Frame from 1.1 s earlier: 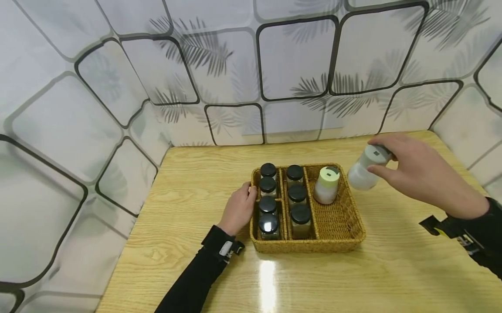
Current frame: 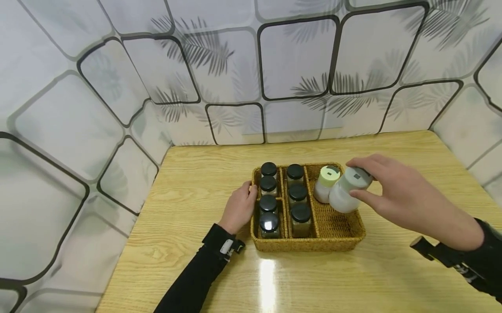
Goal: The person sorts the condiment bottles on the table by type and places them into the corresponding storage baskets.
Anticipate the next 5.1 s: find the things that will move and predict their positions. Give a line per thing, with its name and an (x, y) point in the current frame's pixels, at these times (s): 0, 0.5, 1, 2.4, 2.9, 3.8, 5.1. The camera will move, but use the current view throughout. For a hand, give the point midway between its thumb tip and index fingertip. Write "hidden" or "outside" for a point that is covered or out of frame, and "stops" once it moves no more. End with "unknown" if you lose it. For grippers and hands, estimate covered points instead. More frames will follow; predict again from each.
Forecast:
white shaker bottle with gray-blue cap: (348, 190) (338, 197) (335, 201) (333, 208) (333, 209) (332, 200) (332, 200)
right hand: (348, 181) (337, 189) (335, 193) (330, 202) (329, 202) (341, 192) (347, 188)

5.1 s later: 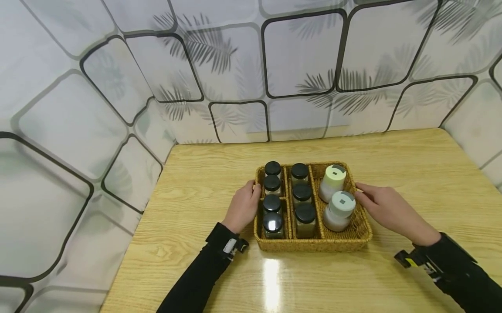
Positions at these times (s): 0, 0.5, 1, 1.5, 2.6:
woven divided storage basket: (313, 210) (313, 208) (312, 201) (311, 193) (309, 184)
left hand: (258, 182) (259, 183) (260, 179) (261, 173) (262, 165)
right hand: (353, 188) (352, 184) (352, 179) (350, 172) (348, 163)

